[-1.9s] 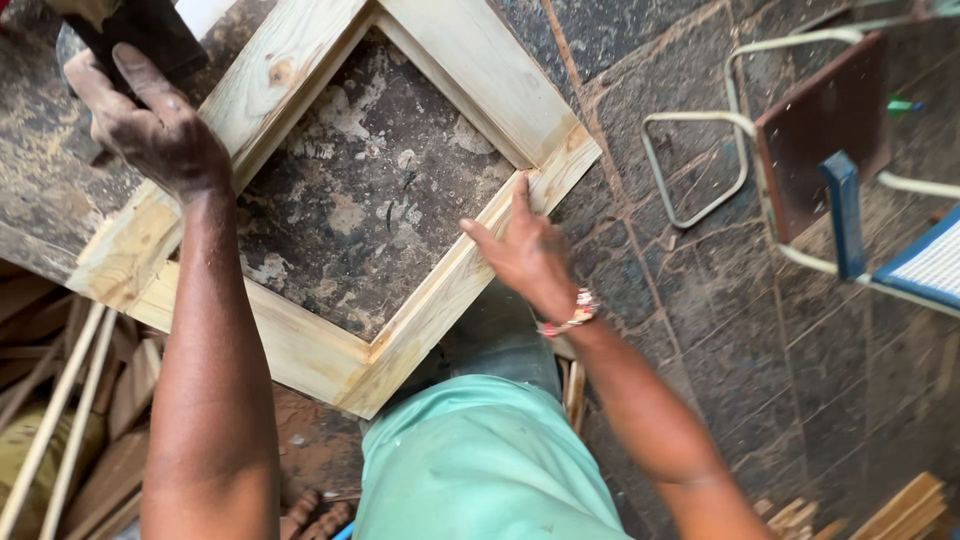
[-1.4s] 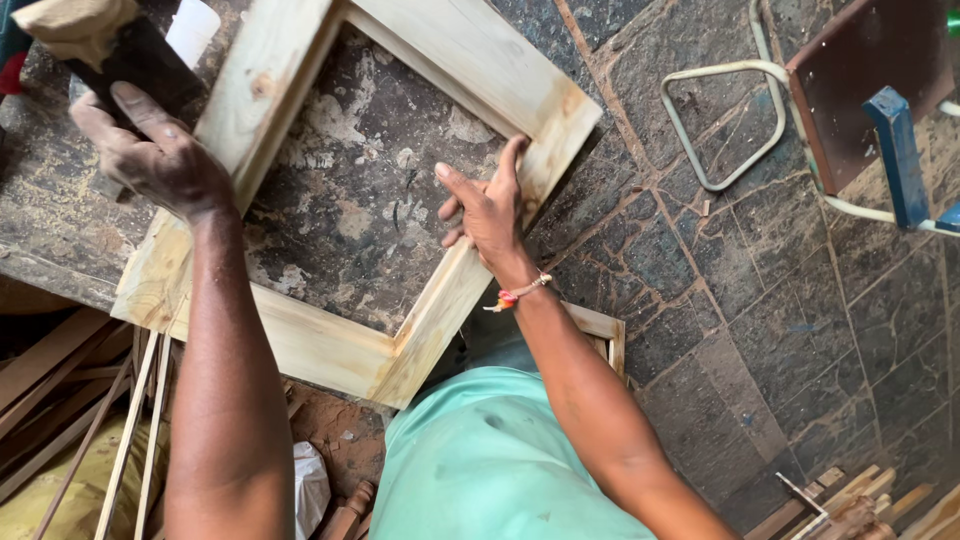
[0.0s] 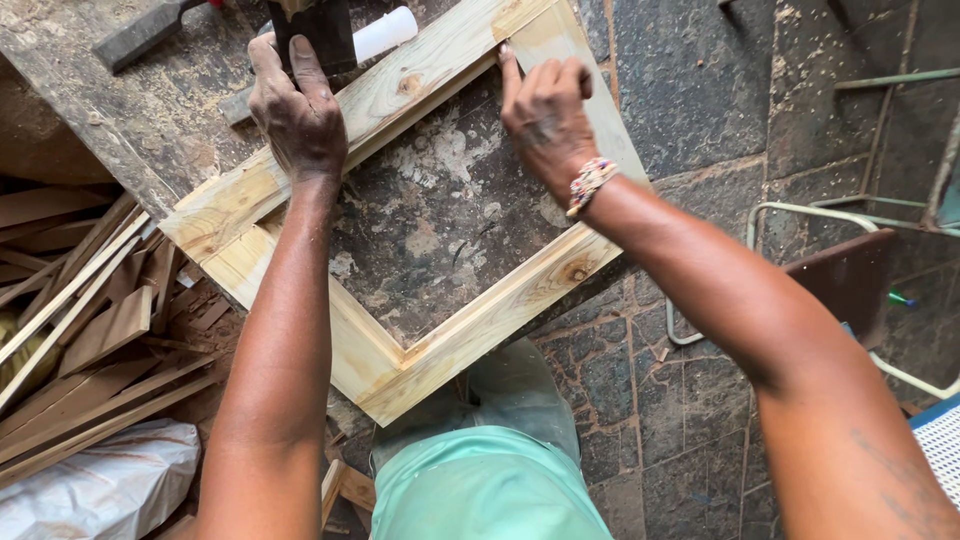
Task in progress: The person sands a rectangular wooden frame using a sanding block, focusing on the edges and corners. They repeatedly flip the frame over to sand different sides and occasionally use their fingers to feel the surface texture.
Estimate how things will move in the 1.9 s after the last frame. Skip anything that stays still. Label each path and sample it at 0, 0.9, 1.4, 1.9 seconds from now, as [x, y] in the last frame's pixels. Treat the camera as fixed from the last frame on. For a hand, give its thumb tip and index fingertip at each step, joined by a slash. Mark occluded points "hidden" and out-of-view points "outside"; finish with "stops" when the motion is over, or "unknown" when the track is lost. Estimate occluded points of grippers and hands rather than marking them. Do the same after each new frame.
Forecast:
dark flat scraper blade with tan putty: [312, 24] [368, 156] [393, 217] [406, 335]
right hand: [527, 85]/[510, 45] [609, 274]/[617, 229] [628, 270]/[649, 222] [651, 149]/[619, 145]

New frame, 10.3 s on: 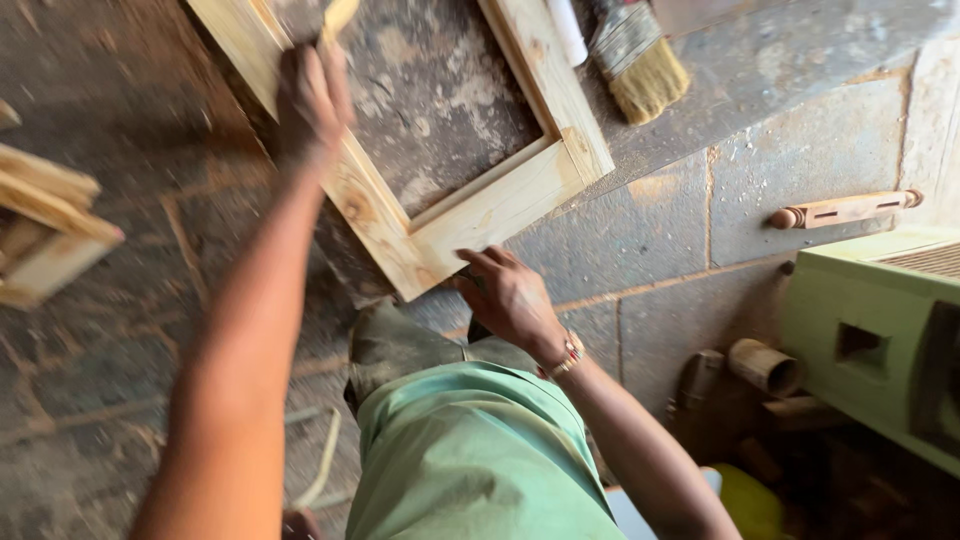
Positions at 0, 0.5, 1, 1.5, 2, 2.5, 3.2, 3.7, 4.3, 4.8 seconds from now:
dark flat scraper blade with tan putty: [318, 21] [441, 300] [437, 281] [403, 264] [370, 247] [338, 231] [350, 225] [461, 178] [503, 81] [526, 62]
left hand: [333, 52]/[323, 32] [435, 327]/[441, 326] [278, 217]/[285, 233] outside/[194, 15] [218, 17]/[192, 47] [234, 40]/[199, 64] [237, 42]/[203, 65] [240, 61]/[210, 84] [232, 91]/[204, 115] [231, 100]/[206, 125]
right hand: [469, 281]/[463, 253] [454, 314]/[439, 297] [446, 294]/[438, 268] [357, 271]/[368, 238] [389, 266]/[399, 254] [328, 243]/[348, 209] [333, 236]/[354, 217] [446, 188]/[476, 166] [497, 98]/[514, 70] [521, 52]/[512, 60]

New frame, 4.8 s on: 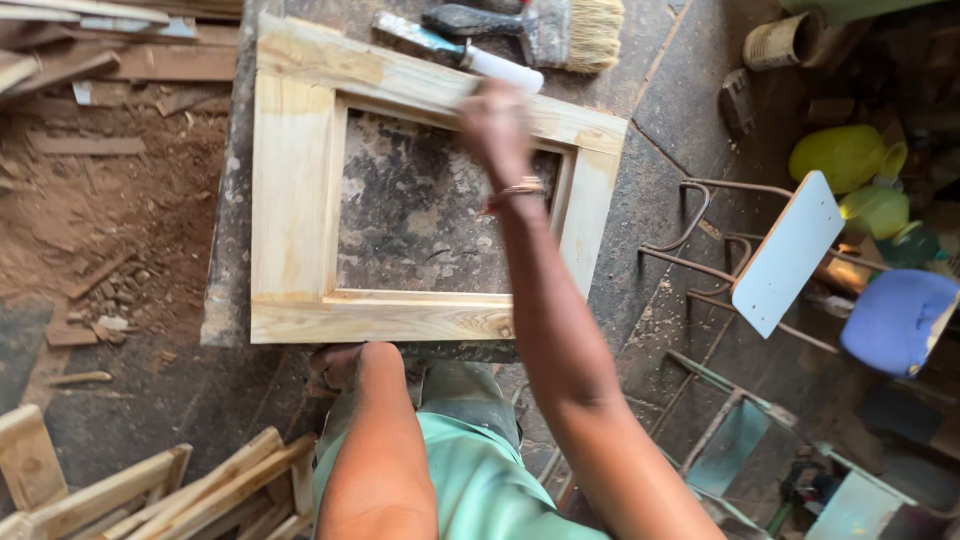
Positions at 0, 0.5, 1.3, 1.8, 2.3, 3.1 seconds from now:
dark flat scraper blade with tan putty: [489, 99] [586, 152] [606, 27] outside [497, 132] [482, 161]
left hand: [322, 321]/[324, 348] [325, 327]/[330, 350] [329, 332]/[341, 354] [331, 327]/[345, 348] [322, 322]/[333, 343] [326, 309]/[339, 329]
right hand: [481, 98]/[474, 106] [585, 162]/[586, 130] outside outside [494, 164]/[485, 119] [481, 164]/[474, 128]

